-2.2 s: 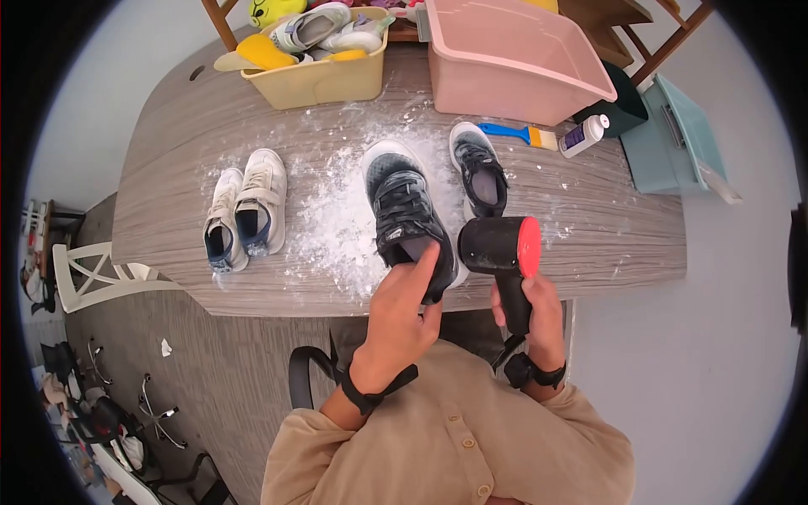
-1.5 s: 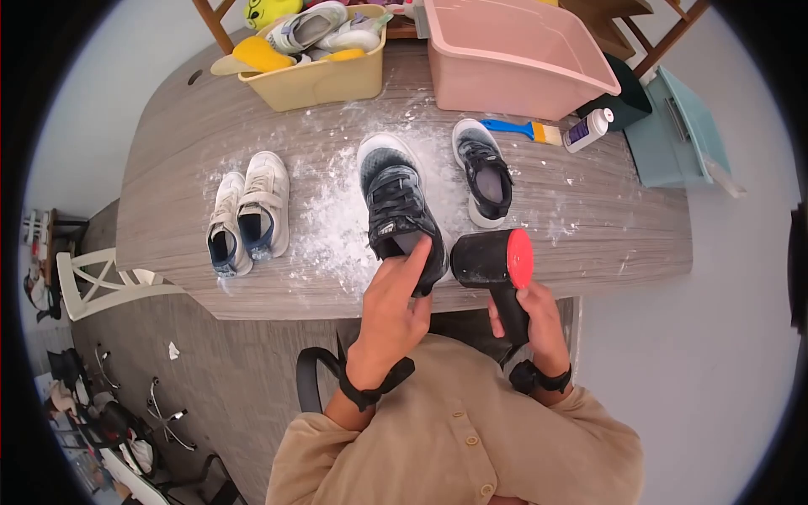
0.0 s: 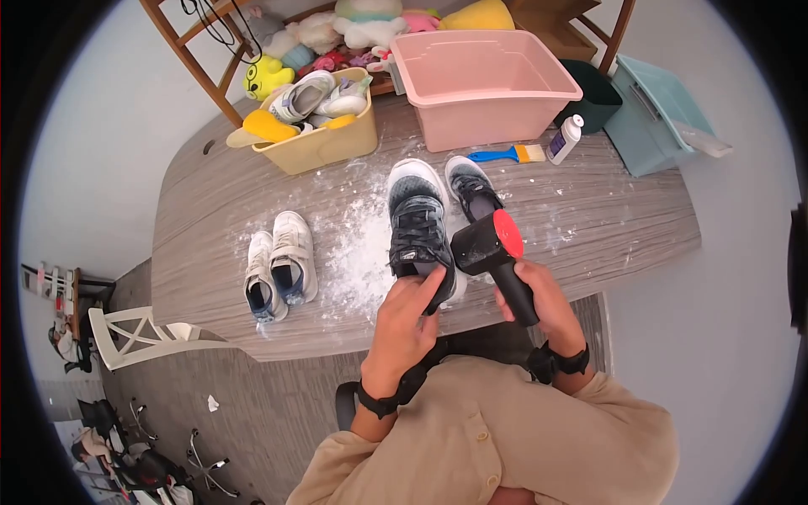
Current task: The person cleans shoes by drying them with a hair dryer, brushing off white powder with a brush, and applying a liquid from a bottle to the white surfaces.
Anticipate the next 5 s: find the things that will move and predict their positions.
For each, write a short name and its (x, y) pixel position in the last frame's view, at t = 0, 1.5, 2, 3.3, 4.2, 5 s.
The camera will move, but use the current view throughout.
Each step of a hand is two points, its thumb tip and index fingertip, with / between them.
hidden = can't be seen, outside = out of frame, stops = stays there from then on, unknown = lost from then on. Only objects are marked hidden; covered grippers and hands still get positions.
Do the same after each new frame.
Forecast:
black sneaker with white sole: (418, 230) (394, 252) (394, 258) (397, 254) (396, 257) (405, 270)
black and red hair dryer: (494, 251) (495, 272) (494, 271) (504, 254) (500, 266) (500, 252)
left hand: (432, 307)/(441, 270) (439, 303)/(418, 263) (436, 293)/(415, 274) (427, 307)/(435, 287) stops
right hand: (519, 263)/(502, 284) (519, 286)/(503, 300) (518, 284)/(499, 296) (528, 269)/(510, 284) (524, 280)/(508, 298) (524, 268)/(507, 284)

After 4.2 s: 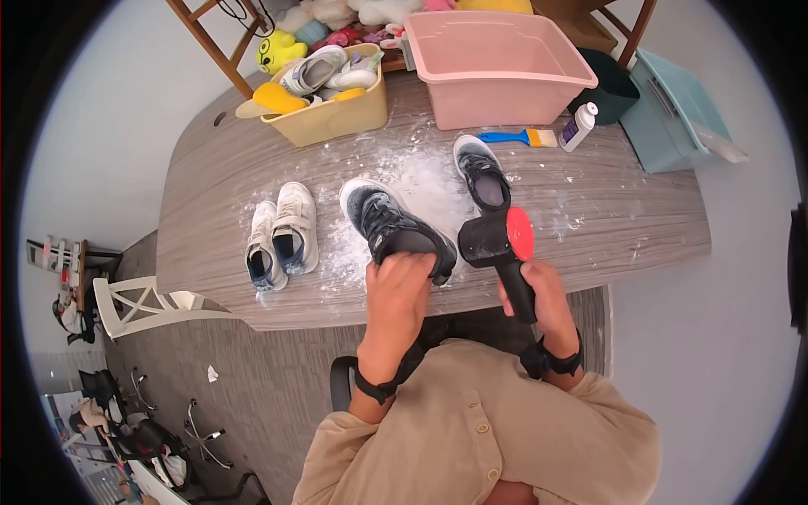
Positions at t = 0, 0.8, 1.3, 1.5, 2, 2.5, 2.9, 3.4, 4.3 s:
black sneaker with white sole: (394, 229) (403, 242) (391, 236) (382, 237) (392, 244) (395, 249) (396, 248) (388, 244) (393, 240)
left hand: (422, 282)/(432, 261) (439, 277)/(431, 262) (431, 277)/(430, 263) (423, 275)/(424, 260) (436, 274)/(426, 261) (438, 275)/(424, 262) (432, 279)/(423, 254) (421, 275)/(423, 257) (421, 278)/(428, 267)

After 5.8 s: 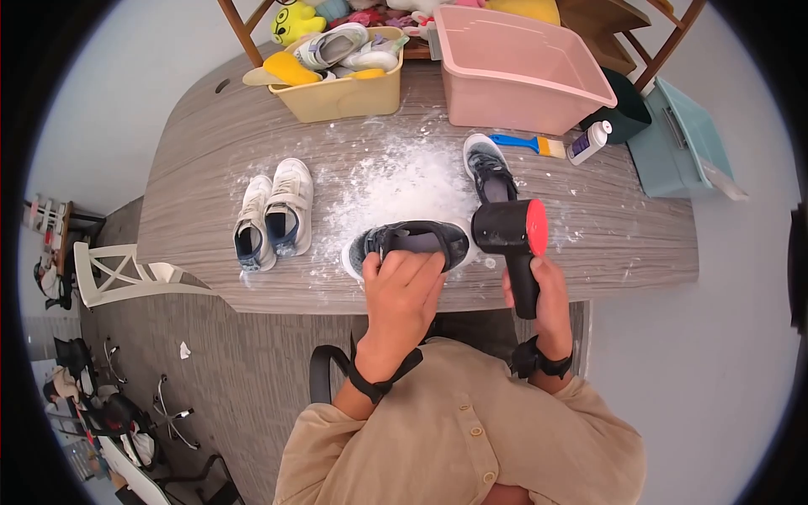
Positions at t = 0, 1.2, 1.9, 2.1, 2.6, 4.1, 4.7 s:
black and red hair dryer: (513, 236) (514, 234) (506, 247) (512, 237) (510, 237) (498, 257) (502, 243)
right hand: (537, 255)/(512, 268) (536, 254)/(511, 265) (528, 264)/(506, 273) (533, 259)/(512, 265) (531, 259)/(510, 267) (517, 276)/(498, 279) (522, 263)/(502, 271)

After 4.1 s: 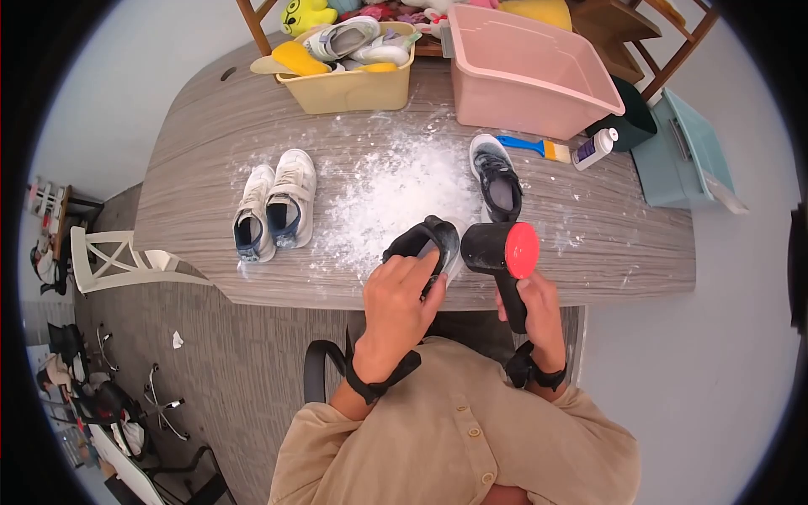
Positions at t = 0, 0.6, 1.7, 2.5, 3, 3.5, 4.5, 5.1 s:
black sneaker with white sole: (423, 247) (424, 246) (423, 246) (435, 257) (436, 257) (437, 260) (435, 259) (425, 260)
black and red hair dryer: (502, 258) (507, 244) (496, 257) (495, 248) (497, 263) (499, 251) (500, 246) (485, 269)
left hand: (439, 277)/(436, 256) (442, 278)/(440, 256) (439, 271)/(433, 251) (442, 270)/(432, 248) (443, 268)/(430, 247) (444, 271)/(432, 250) (442, 272)/(427, 250) (431, 271)/(416, 251)
right hand: (521, 277)/(502, 280) (526, 265)/(505, 272) (516, 276)/(496, 280) (515, 269)/(493, 266) (516, 284)/(496, 282) (518, 272)/(499, 275) (519, 268)/(498, 268) (502, 291)/(485, 284)

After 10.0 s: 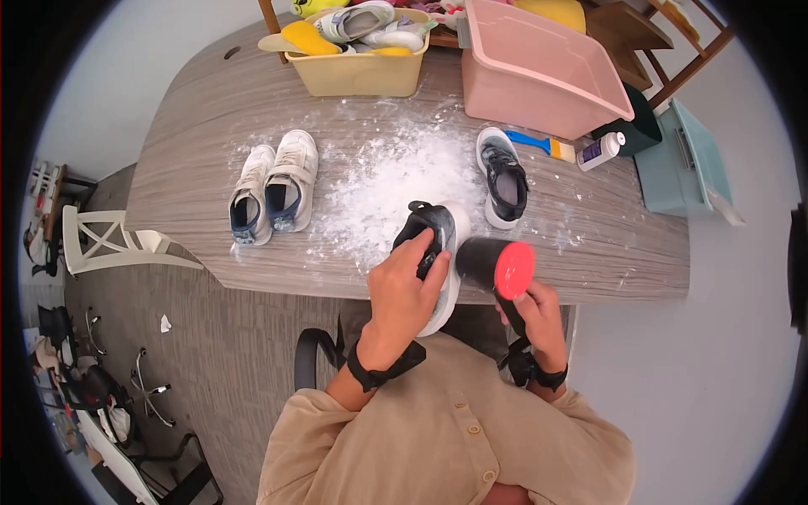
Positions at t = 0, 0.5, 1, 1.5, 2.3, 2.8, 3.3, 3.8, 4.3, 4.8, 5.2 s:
black and red hair dryer: (497, 270) (493, 282) (493, 276) (503, 261) (502, 259) (497, 270) (504, 246) (501, 264) stops
left hand: (445, 254)/(430, 232) (443, 256)/(426, 234) (447, 255)/(432, 234) (449, 256)/(434, 236) (450, 257)/(434, 236) (445, 258)/(430, 237) (451, 274)/(441, 234) (440, 265)/(426, 225) stops
right hand: (512, 290)/(500, 288) (514, 298)/(504, 292) (512, 294)/(504, 288) (517, 285)/(506, 282) (517, 281)/(503, 282) (516, 288)/(502, 288) (519, 269)/(503, 265) (515, 283)/(502, 280) stops

